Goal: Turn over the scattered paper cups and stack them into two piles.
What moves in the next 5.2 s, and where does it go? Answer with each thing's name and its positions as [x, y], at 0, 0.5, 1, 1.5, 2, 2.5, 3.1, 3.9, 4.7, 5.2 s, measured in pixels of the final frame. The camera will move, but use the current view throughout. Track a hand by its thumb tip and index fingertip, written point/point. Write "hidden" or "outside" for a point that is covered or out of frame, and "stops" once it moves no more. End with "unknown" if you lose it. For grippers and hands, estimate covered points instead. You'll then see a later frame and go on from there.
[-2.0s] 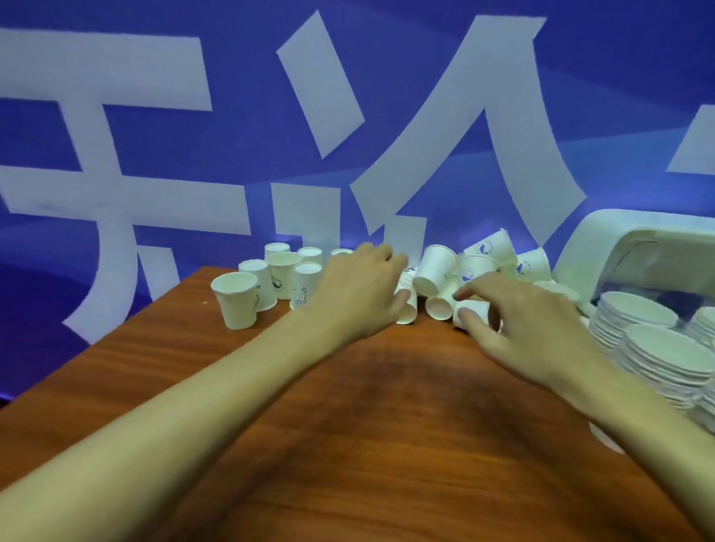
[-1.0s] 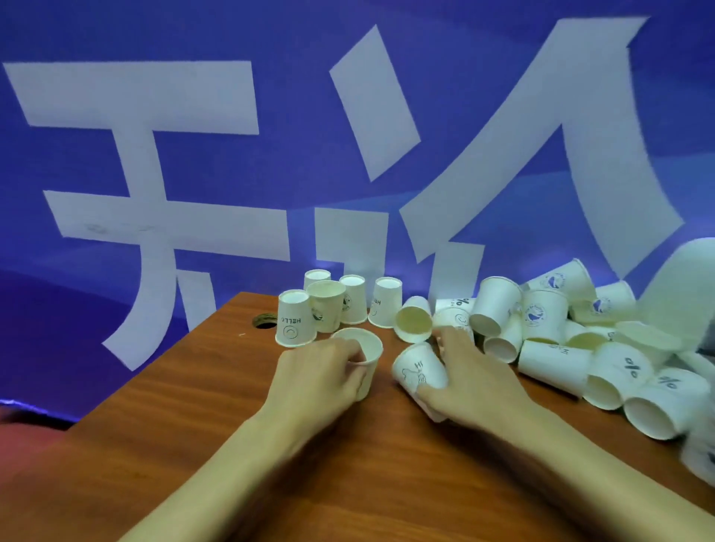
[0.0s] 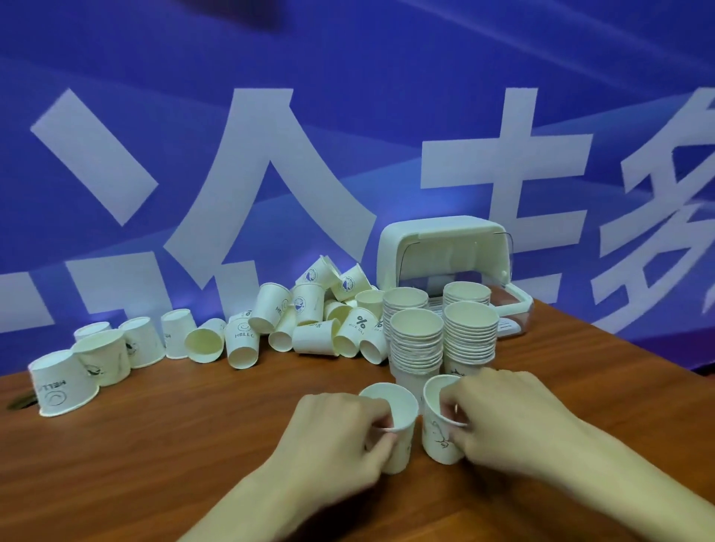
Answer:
white paper cup: [392, 425] [430, 427] [430, 435] stops
white paper cup with cartoon drawing: [444, 421] [482, 434] hidden hidden hidden hidden hidden [488, 434] stops
white HELLO paper cup: [61, 382] [61, 382] [61, 382] [61, 382] [64, 380] [62, 418] [162, 438] [288, 335] [442, 408] [442, 411]
white paper cup with blue logo: [104, 356] [104, 356] [104, 356] [104, 356] [97, 356] [119, 376] [227, 398] [323, 309] [504, 384] [486, 397]
left hand: [394, 436]/[380, 422] [436, 434]/[426, 406] [232, 398]/[235, 383] [55, 380]/[31, 349] [69, 371]/[28, 343] [70, 406]/[53, 384] [158, 421]/[137, 384] [277, 322]/[272, 332] [453, 411]/[439, 405] [447, 424]/[438, 423]
right hand: [445, 418]/[452, 413] [460, 407]/[461, 384] [240, 361]/[254, 349] [132, 358]/[131, 344] [109, 361]/[100, 345] [116, 364]/[123, 364] [235, 386]/[235, 380] [330, 298]/[335, 304] [517, 384]/[524, 387] [490, 403]/[501, 425]

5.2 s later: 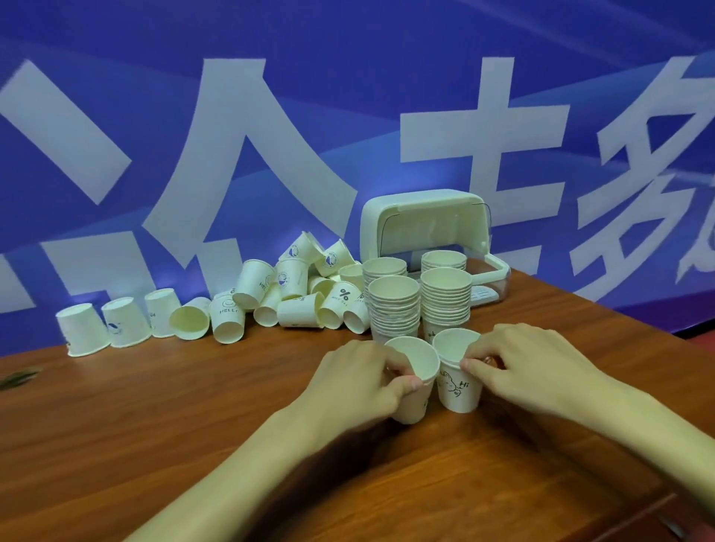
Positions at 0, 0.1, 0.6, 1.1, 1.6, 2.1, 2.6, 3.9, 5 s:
white HELLO paper cup: [414, 364] [410, 365] [398, 366] hidden hidden hidden hidden hidden hidden
white HELLO paper cup: [190, 318] [190, 318] [190, 318] [190, 318] [189, 317] [141, 365] [142, 371] [413, 335] [405, 351]
white HELLO paper cup: [227, 318] [227, 318] [227, 318] [227, 318] [225, 321] [194, 344] [204, 343] [463, 312] [461, 347]
left hand: [419, 376]/[413, 377] [414, 372]/[407, 380] [343, 325]/[341, 323] [148, 332]/[151, 328] [168, 303]/[169, 307] [115, 345]/[97, 357] [150, 362]/[135, 365] [420, 341]/[402, 337] [346, 320]/[345, 313]
right hand: [460, 356]/[471, 376] [465, 356]/[476, 377] [361, 292]/[383, 304] [214, 298]/[215, 289] [212, 310]/[215, 295] [179, 334]/[187, 331] [201, 333]/[204, 332] [469, 316]/[474, 313] [396, 299]/[403, 305]

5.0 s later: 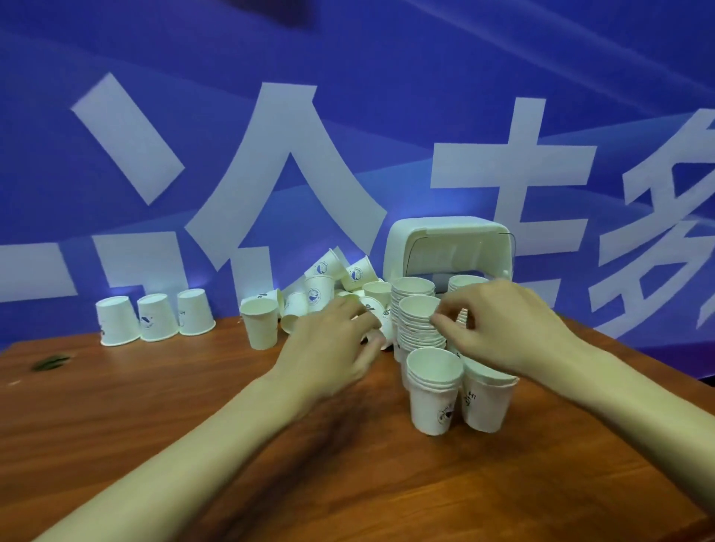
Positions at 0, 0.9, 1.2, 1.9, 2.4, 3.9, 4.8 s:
white paper cup: [260, 322] [257, 321] [247, 331] [341, 302] [442, 318] [436, 365] hidden
white paper cup with cartoon drawing: hidden [315, 329] [295, 336] [379, 310] [487, 319] hidden hidden
white paper cup with blue logo: [320, 293] [320, 293] [320, 293] [320, 293] [320, 293] hidden [327, 326]
white paper cup with blue logo: [326, 266] [326, 266] [326, 266] [326, 266] [326, 266] hidden [320, 288]
left hand: [381, 334]/[378, 327] [254, 320]/[249, 326] [242, 325]/[237, 328] [341, 297]/[332, 300] [447, 322]/[441, 316] [341, 301]/[336, 297] [330, 323]/[316, 295]
right hand: [433, 317]/[437, 324] [331, 315]/[331, 304] [309, 323]/[310, 303] [393, 292]/[397, 296] [503, 305]/[507, 307] [355, 287]/[358, 290] [328, 280]/[330, 283]

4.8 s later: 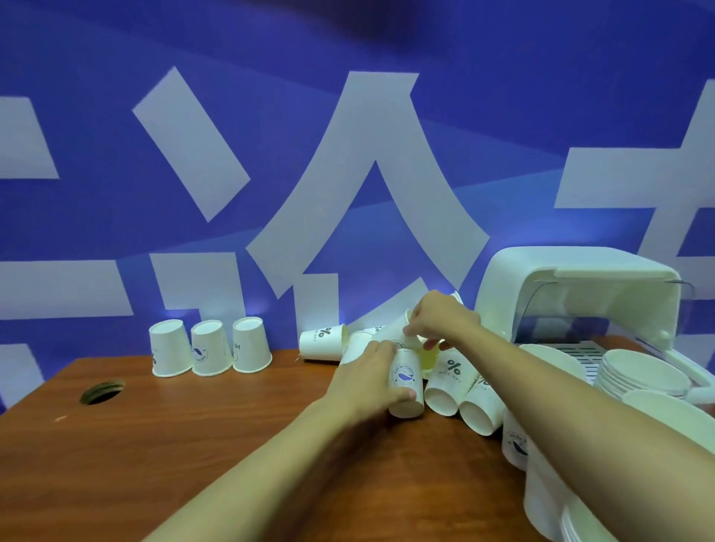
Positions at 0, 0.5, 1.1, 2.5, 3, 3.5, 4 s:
white paper cup with blue logo: [406, 382] [382, 401] [329, 429] [655, 541] [631, 539] [630, 538] outside
white paper cup with blue logo: [399, 332] [380, 334] [380, 432] outside outside outside outside
left hand: [415, 390]/[396, 345] [378, 390]/[360, 383] [333, 422]/[316, 419] outside outside outside [527, 394]/[510, 399]
right hand: [413, 328]/[414, 330] [419, 332]/[415, 327] [386, 412]/[381, 407] outside outside outside [545, 333]/[562, 348]

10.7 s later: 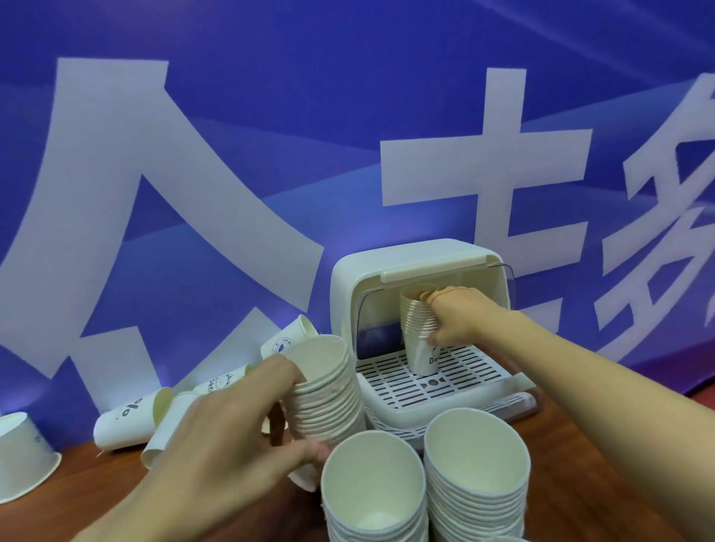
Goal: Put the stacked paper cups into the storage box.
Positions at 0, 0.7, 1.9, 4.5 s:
tall stack of white paper cups: [324, 402] [400, 351] [396, 344] [368, 378]
tall stack of white paper cups: [421, 332] [425, 336] [425, 332] [422, 372]
left hand: [332, 460]/[303, 419] [407, 363]/[399, 335] [392, 340]/[398, 308] outside
right hand: [426, 340]/[421, 315] [426, 341]/[422, 315] [428, 340]/[426, 317] outside/[506, 510]

